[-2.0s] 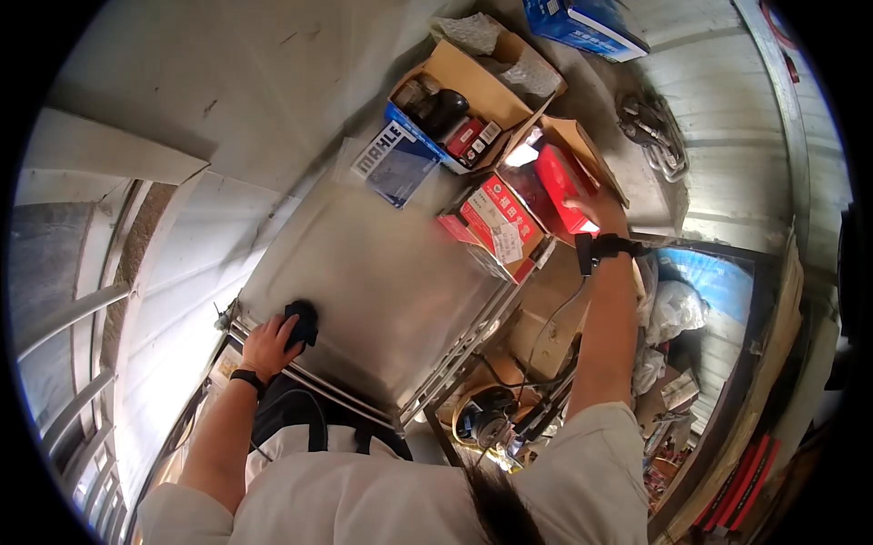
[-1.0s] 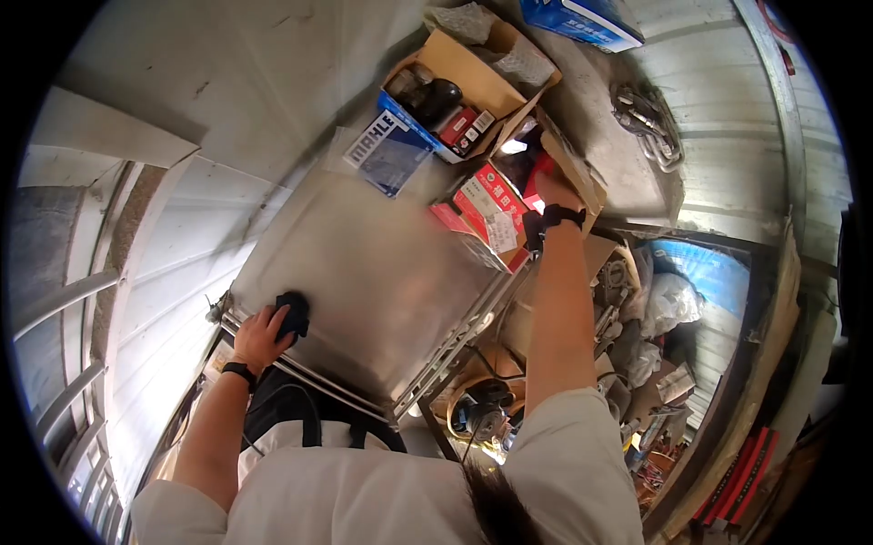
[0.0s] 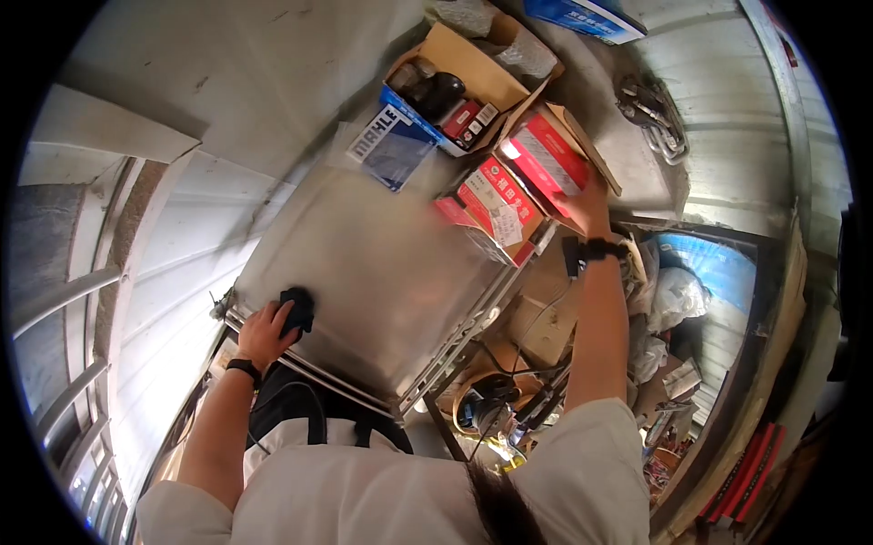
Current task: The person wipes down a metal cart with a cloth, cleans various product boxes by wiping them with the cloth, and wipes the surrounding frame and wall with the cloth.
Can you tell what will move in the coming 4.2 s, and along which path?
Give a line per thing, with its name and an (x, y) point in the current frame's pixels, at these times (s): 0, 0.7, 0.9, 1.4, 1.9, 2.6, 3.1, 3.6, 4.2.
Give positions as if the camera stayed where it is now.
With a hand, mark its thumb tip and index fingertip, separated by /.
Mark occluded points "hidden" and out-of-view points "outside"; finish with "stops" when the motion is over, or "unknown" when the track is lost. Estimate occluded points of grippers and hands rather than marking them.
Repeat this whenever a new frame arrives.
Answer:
dark blue cloth: (297, 308) (299, 310) (298, 309) (297, 309) (299, 311) (298, 311) (298, 310) (297, 310) (296, 351)
red box with grey stripe: (547, 161) (512, 215) stops
blue MAHLE box: (390, 147) (390, 147) (390, 147) (384, 140) (550, 212) hidden hidden hidden hidden
blue and white CHFUSH box: (584, 15) (584, 15) (584, 15) (584, 15) (584, 15) (584, 15) (584, 15) (610, 12) (431, 240)
left hand: (295, 330)/(290, 299) (296, 332)/(293, 302) (297, 330)/(291, 301) (296, 332)/(292, 302) (299, 332)/(294, 302) (297, 333)/(292, 304) (298, 337)/(293, 305) (298, 335)/(293, 305) (294, 368)/(290, 330)
right hand: (554, 193)/(581, 160) (412, 221)/(439, 166) (385, 170)/(427, 150) (390, 144)/(401, 150) (580, 225)/(565, 224) (543, 168)/(565, 163) outside/(567, 15) (628, 3)/(580, 16) (413, 314)/(424, 287)

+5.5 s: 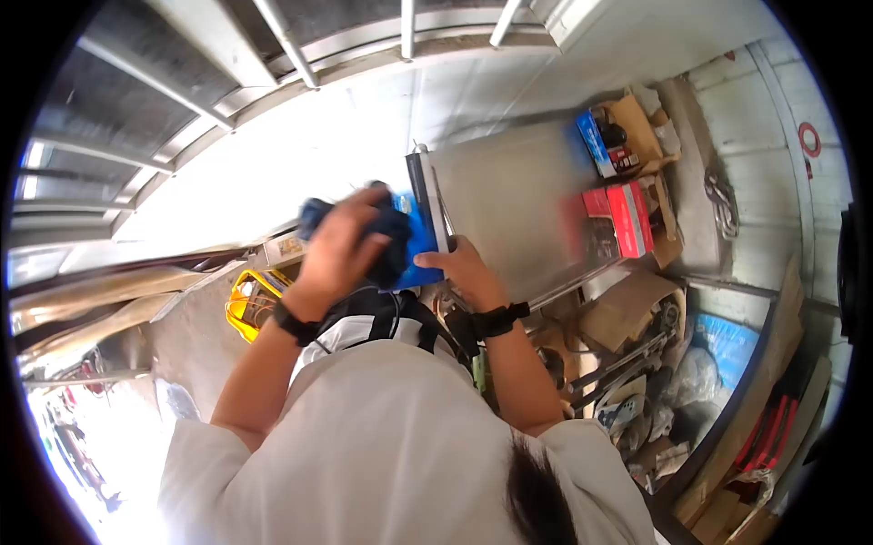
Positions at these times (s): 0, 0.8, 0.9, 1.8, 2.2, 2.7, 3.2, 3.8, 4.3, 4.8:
dark blue cloth: (375, 238) (357, 260) (359, 268) (313, 196) (270, 217) (277, 227) (310, 216) (289, 287) (314, 293) (356, 302)
blue and white CHFUSH box: (413, 225) (396, 204) (384, 206) (373, 242) (382, 207) (347, 186) (388, 189) (332, 217) (326, 214) (309, 210)
left hand: (379, 238)/(372, 214) (379, 277)/(377, 245) (390, 272)/(382, 247) (297, 168)/(301, 138) (246, 213)/(259, 187) (346, 292)/(320, 270) (300, 180)/(310, 161) (309, 215)/(340, 206) (265, 208)/(318, 196) (271, 210)/(314, 203)
right hand: (417, 256)/(423, 240) (403, 274)/(412, 249) (391, 279)/(401, 257) (410, 307)/(397, 274) (440, 249)/(398, 217) (393, 220)/(372, 196) (389, 235)/(395, 210) (333, 270)/(378, 208) (336, 283)/(343, 243) (390, 329)/(406, 295)

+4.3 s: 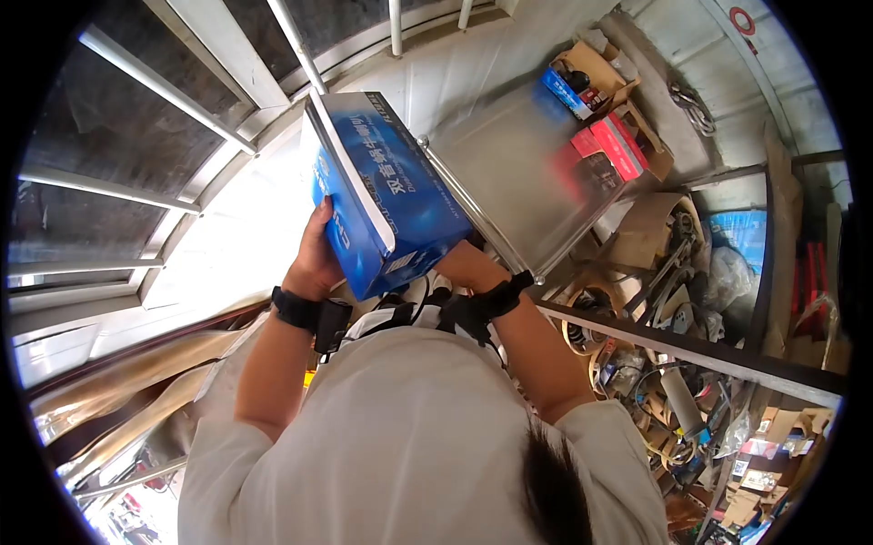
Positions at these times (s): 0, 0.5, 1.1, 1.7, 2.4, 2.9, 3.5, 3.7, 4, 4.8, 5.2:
dark blue cloth: (392, 258) (447, 232) (474, 138) (470, 155) (457, 152) (459, 252) (535, 234) (565, 236) (554, 233) (549, 214) (552, 214)
blue and white CHFUSH box: (379, 191) (359, 194) (382, 260) (415, 247) (385, 224) (360, 202) (482, 167) (505, 152) (510, 163) (521, 155) (531, 138)
left hand: (323, 196)/(362, 183) (326, 201)/(358, 193) (341, 261)/(368, 246) (391, 294)/(371, 200) (342, 233)/(377, 215) (318, 205)/(345, 191) (479, 164)/(454, 137) (505, 143)/(478, 127) (518, 154)/(498, 140) (501, 177)/(530, 147) (521, 116)/(523, 111)
right hand: (402, 254)/(396, 219) (481, 251)/(491, 208) (488, 116)/(490, 94) (459, 150)/(448, 132) (426, 183)/(425, 142) (461, 244)/(446, 216) (542, 231)/(537, 224) (571, 234)/(572, 229) (563, 231)/(565, 227) (557, 209)/(556, 212) (559, 209)/(558, 210)

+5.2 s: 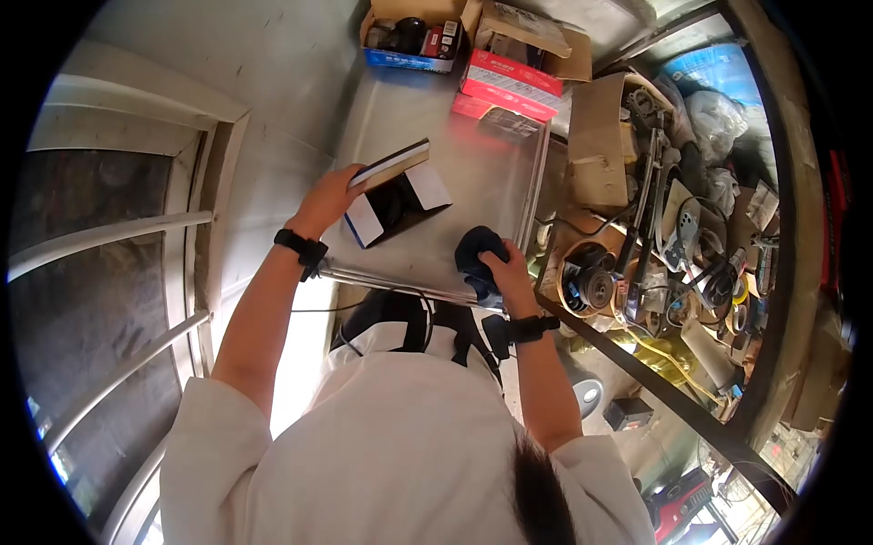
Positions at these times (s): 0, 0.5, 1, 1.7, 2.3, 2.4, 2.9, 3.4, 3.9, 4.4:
dark blue cloth: (477, 256) (457, 245) (457, 245) (457, 245) (457, 245) (457, 245) (457, 245) (457, 245) (457, 245) (469, 210)
blue and white CHFUSH box: (396, 195) (398, 204) (397, 205) (387, 194) (387, 194) (386, 192) (380, 139) (393, 73) (402, 76) (402, 76)
left hand: (365, 184)/(364, 169) (373, 219)/(366, 193) (374, 247)/(377, 203) (361, 234)/(374, 210) (357, 244)/(374, 216) (350, 237)/(372, 213) (357, 259)/(355, 240) (366, 268)/(363, 256) stops
right hand: (481, 254)/(483, 244) (460, 206)/(473, 183) (443, 214)/(432, 198) (443, 202)/(441, 197) (446, 213)/(438, 194) (431, 203)/(413, 175) (406, 166)/(397, 107) (416, 99)/(411, 55) (428, 211)/(418, 179) (456, 208)/(478, 182)

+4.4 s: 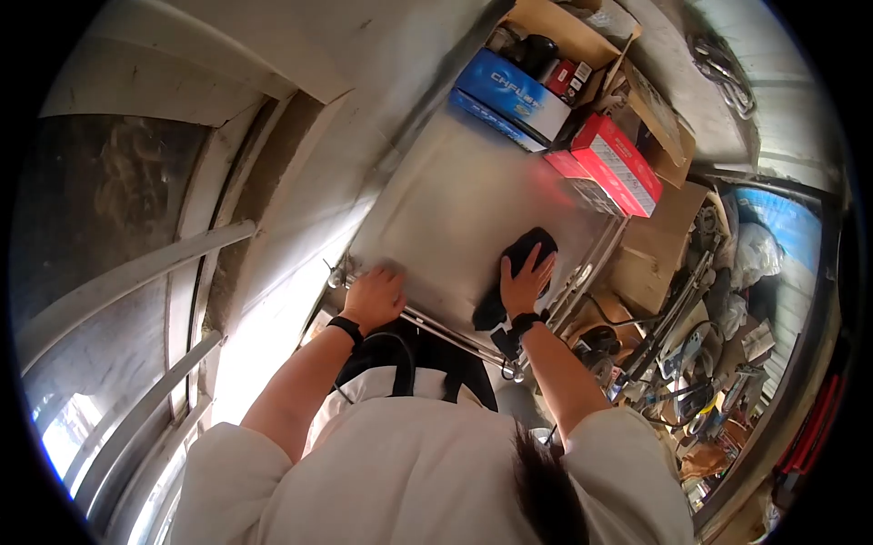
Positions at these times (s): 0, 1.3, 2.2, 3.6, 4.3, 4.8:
dark blue cloth: (522, 270) (441, 165) (432, 266) (510, 373) (517, 363) (449, 377)
left hand: (400, 294)/(397, 283) (401, 294)/(397, 288) (400, 297)/(395, 296) (420, 353)/(415, 337) (413, 346)/(422, 327) (418, 372)/(405, 336)
right hand: (508, 260)/(541, 243) (422, 181)/(424, 153) (405, 294)/(387, 275) (468, 360)/(469, 353) (472, 349)/(479, 337) (461, 336)/(476, 296)

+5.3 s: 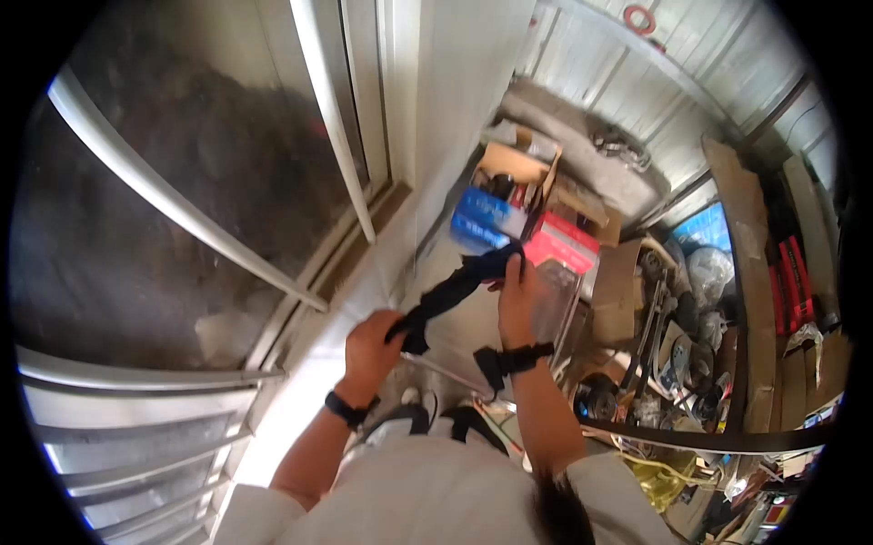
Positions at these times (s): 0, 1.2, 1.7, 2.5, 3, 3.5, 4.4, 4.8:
dark blue cloth: (453, 289) (465, 45) outside (450, 109) (494, 33) (425, 204) (439, 211) (427, 281)
left hand: (405, 332)/(400, 317) (415, 96)/(431, 77) outside (428, 182)/(432, 167) (489, 63)/(490, 59) (404, 247)/(399, 242) (437, 228)/(441, 217) (399, 269)/(397, 256)
right hand: (513, 257)/(500, 260) (464, 49)/(486, 23) outside (432, 104)/(458, 81) (497, 14)/(513, 9) (426, 182)/(441, 168) (439, 212)/(460, 187) (450, 282)/(454, 276)

